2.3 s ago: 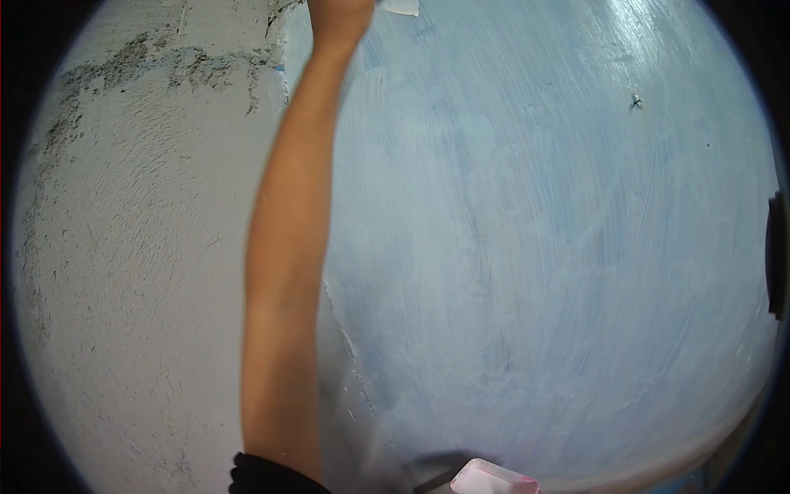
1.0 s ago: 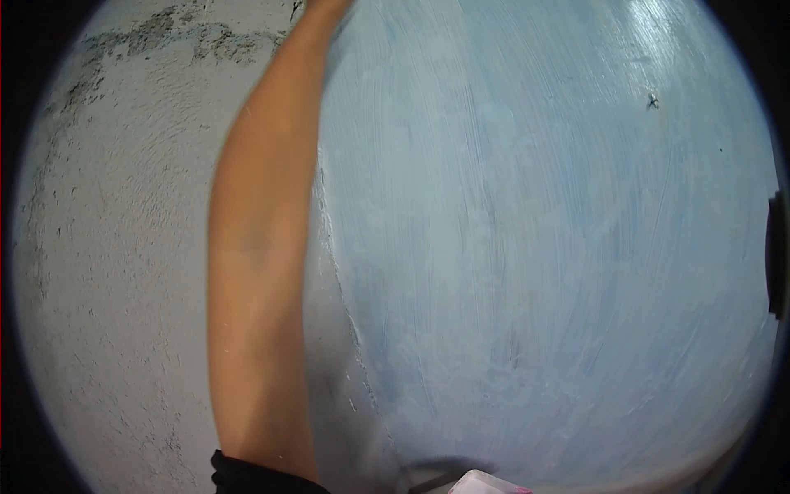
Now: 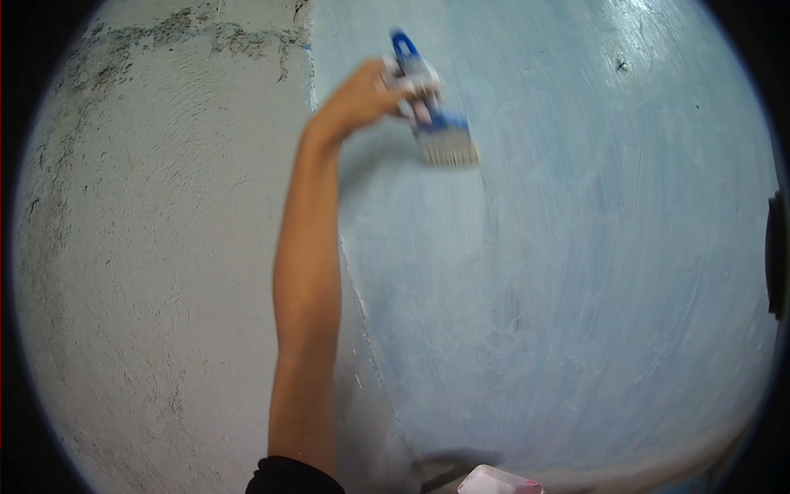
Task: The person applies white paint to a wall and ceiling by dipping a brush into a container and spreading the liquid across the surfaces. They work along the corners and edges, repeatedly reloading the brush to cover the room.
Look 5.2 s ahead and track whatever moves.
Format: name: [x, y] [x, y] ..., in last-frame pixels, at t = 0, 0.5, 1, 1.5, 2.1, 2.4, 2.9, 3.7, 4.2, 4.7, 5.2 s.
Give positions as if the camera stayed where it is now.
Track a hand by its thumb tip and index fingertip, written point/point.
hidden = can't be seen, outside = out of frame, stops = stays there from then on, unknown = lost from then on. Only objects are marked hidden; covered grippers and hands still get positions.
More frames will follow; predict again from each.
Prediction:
blue-handled paintbrush wrapped in a white rag: [428, 105] [469, 221] [495, 327] [473, 343] [365, 78] [456, 351] [482, 388] [478, 445] [462, 303] [439, 108] [462, 481]
pink plastic paint container: hidden [508, 486] outside outside stops
left hand: [423, 87]/[421, 84] outside [494, 363]/[502, 353] [460, 349]/[466, 337] [364, 98]/[357, 89] [455, 381]/[461, 372] [463, 404]/[467, 383] [469, 466]/[479, 458] [455, 313]/[457, 295] [432, 135]/[425, 116] [457, 489]/[466, 481]

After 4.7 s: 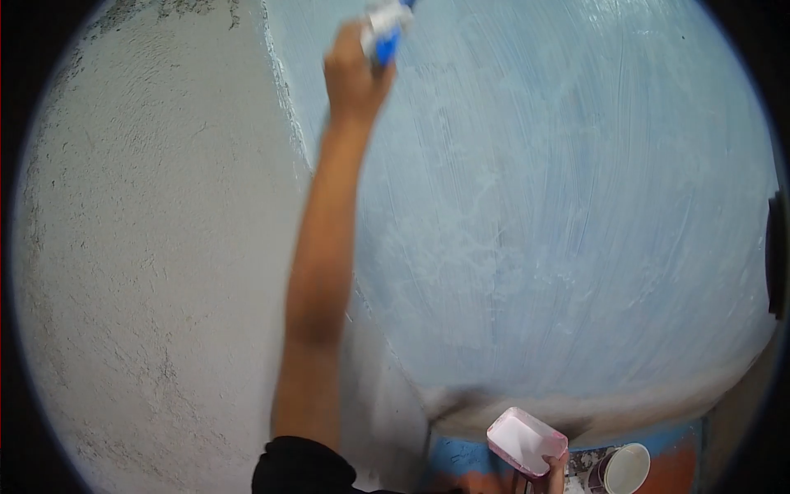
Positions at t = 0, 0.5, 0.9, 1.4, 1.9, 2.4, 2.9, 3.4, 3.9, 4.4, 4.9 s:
blue-handled paintbrush wrapped in a white rag: [394, 17] [465, 414] [433, 299] [408, 287] [447, 426] [422, 245] [460, 295] [463, 418] [481, 413] [484, 411] [462, 420]
pink plastic paint container: [527, 441] [527, 440] [528, 440] [527, 438] [526, 437] [523, 437] [545, 430] [531, 430] [508, 430] [511, 427] [522, 418]
left hand: [389, 44]/[380, 27] [462, 422]/[469, 413] [410, 315]/[412, 296] [411, 314]/[418, 305] [442, 434]/[451, 424] [405, 273]/[412, 258] [459, 324]/[468, 315] [461, 429]/[463, 424] [477, 422]/[476, 408] [480, 418]/[478, 407] [447, 418]/[449, 418]

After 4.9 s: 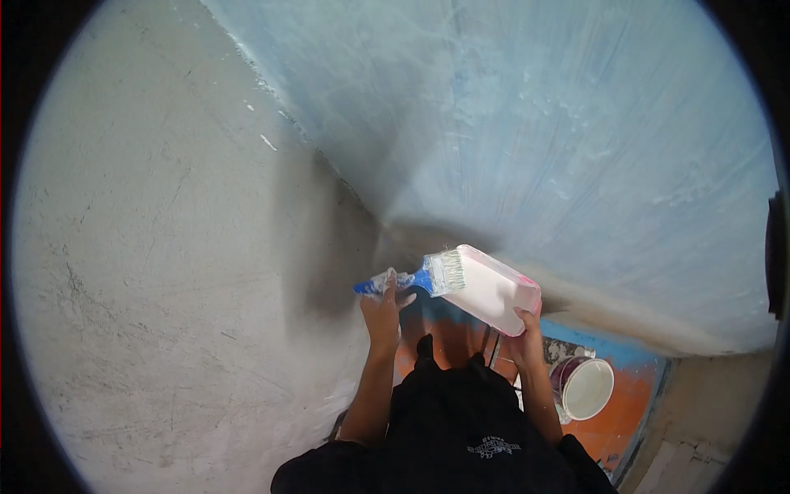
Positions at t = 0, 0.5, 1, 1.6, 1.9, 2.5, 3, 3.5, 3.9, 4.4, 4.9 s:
blue-handled paintbrush wrapped in a white rag: [413, 279] [414, 277] [393, 209] [377, 203] [229, 40] [416, 250] [381, 187] [377, 41] [438, 272] [402, 129] [420, 98]
pink plastic paint container: [491, 290] [492, 284] [497, 297] [497, 304] [502, 307] [512, 312] [510, 313] [519, 319] [530, 324] [520, 327] [525, 328]
left hand: [393, 275]/[399, 273] [387, 285]/[398, 276] [381, 231]/[385, 220] [367, 194]/[376, 201] [220, 46]/[230, 45] [402, 264]/[406, 258] [379, 178]/[386, 189] [362, 108]/[361, 87] [433, 280]/[433, 273] [416, 115]/[417, 138] [411, 143]/[400, 124]
right hand: [520, 311]/[525, 288] [523, 305]/[526, 280] [527, 319]/[529, 298] [525, 329]/[533, 306] [530, 331]/[537, 308] [540, 335]/[548, 312] [539, 334]/[546, 310] [547, 342]/[554, 321] [556, 346]/[562, 323] [547, 349]/[555, 324] [552, 351]/[560, 325]

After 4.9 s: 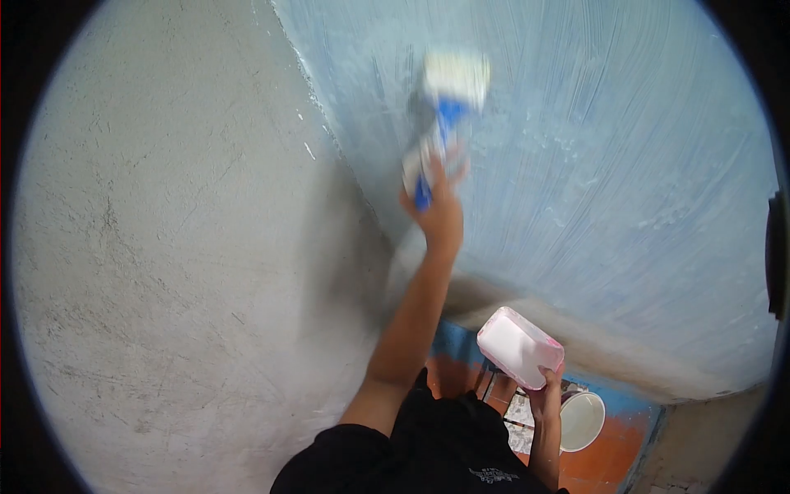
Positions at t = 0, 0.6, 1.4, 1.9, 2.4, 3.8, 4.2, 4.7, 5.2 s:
blue-handled paintbrush wrapped in a white rag: [446, 126] [456, 256] [485, 143] [467, 300] [522, 120] [484, 31] [458, 72] [428, 298] [411, 311]
pink plastic paint container: [520, 348] [524, 345] [522, 352] [539, 359] [530, 359] [520, 366] [523, 369] [498, 353] [456, 342]
left hand: [436, 159]/[428, 145] [458, 256]/[458, 258] [480, 186]/[470, 174] [464, 300]/[466, 298] [535, 126]/[518, 119] [508, 27]/[503, 48] [454, 107]/[452, 101] [415, 296]/[419, 302] [405, 296]/[404, 308]
right hand: [544, 370]/[553, 349] [546, 366]/[555, 347] [546, 375]/[554, 355] [561, 380]/[569, 361] [555, 381]/[562, 358] [540, 395]/[553, 374] [541, 397]/[554, 376] [520, 378]/[533, 358] [479, 362]/[493, 339]

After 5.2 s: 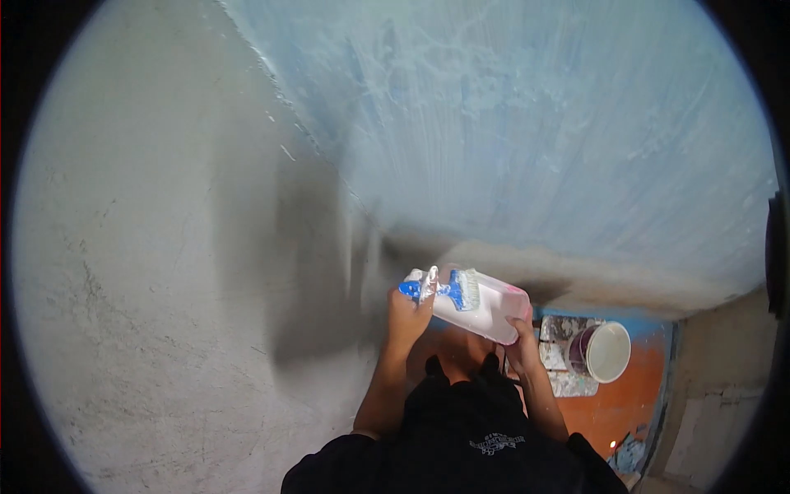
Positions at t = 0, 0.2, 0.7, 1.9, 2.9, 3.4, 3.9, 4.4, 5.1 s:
blue-handled paintbrush wrapped in a white rag: [441, 289] [439, 291] [453, 279] [512, 247] [504, 238] [562, 292] [567, 295] [524, 268] [500, 233]
pink plastic paint container: [483, 308] [478, 306] [486, 295] [529, 264] [529, 272] [581, 324] [586, 319] [550, 286] [526, 251]
left hand: [432, 276]/[432, 288] [432, 277]/[429, 288] [454, 274]/[447, 271] [509, 261]/[508, 239] [506, 236]/[505, 231] [558, 278]/[558, 277] [562, 282]/[562, 278] [514, 278]/[522, 264] [478, 245]/[496, 227]
right hand: [511, 320]/[515, 296] [505, 320]/[510, 297] [511, 312]/[517, 289] [554, 281]/[558, 258] [549, 297]/[560, 277] [596, 346]/[607, 321] [604, 345]/[612, 320] [577, 312]/[582, 288] [557, 266]/[557, 241]

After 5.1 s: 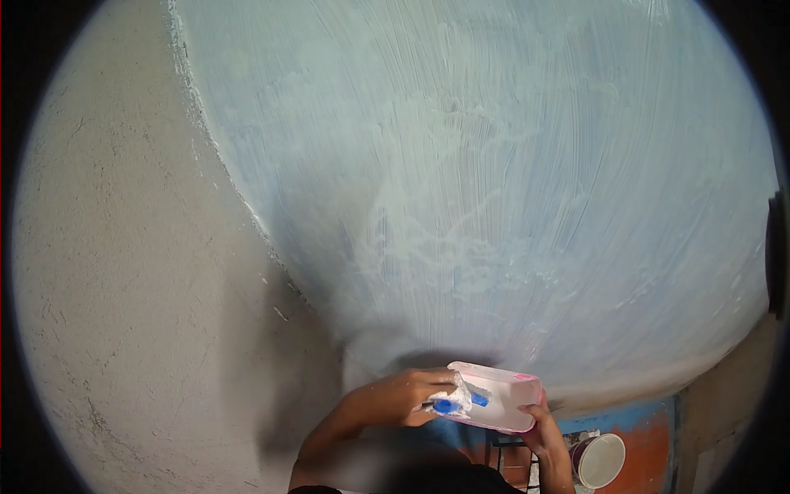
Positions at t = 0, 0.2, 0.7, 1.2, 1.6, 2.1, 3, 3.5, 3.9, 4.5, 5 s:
blue-handled paintbrush wrapped in a white rag: [459, 400] [448, 365] [373, 20] outside [436, 359] [404, 114] [474, 419] [599, 489] [658, 480] [728, 421] [739, 397]
pink plastic paint container: [494, 398] [478, 396] [472, 394] [472, 398] [488, 415] [492, 453] [520, 485] [610, 483] [660, 473] [712, 429] [723, 409]
left hand: [440, 411]/[456, 396] [428, 378]/[444, 362] [359, 15]/outside outside [434, 386]/[444, 381] [354, 134]/[342, 90] [459, 420]/[457, 417] [597, 487]/[594, 484] [655, 481]/[656, 476] [726, 422]/[728, 418] [736, 403]/[739, 392]
right hand: [522, 409]/[526, 383] [513, 405]/[516, 379] [506, 403]/[511, 381] [503, 411]/[510, 386] [516, 431]/[524, 405] [519, 467]/[526, 443] outside/[555, 482] [634, 489]/[635, 471] [679, 474]/[675, 463] [723, 430]/[719, 421] [731, 411]/[727, 401]

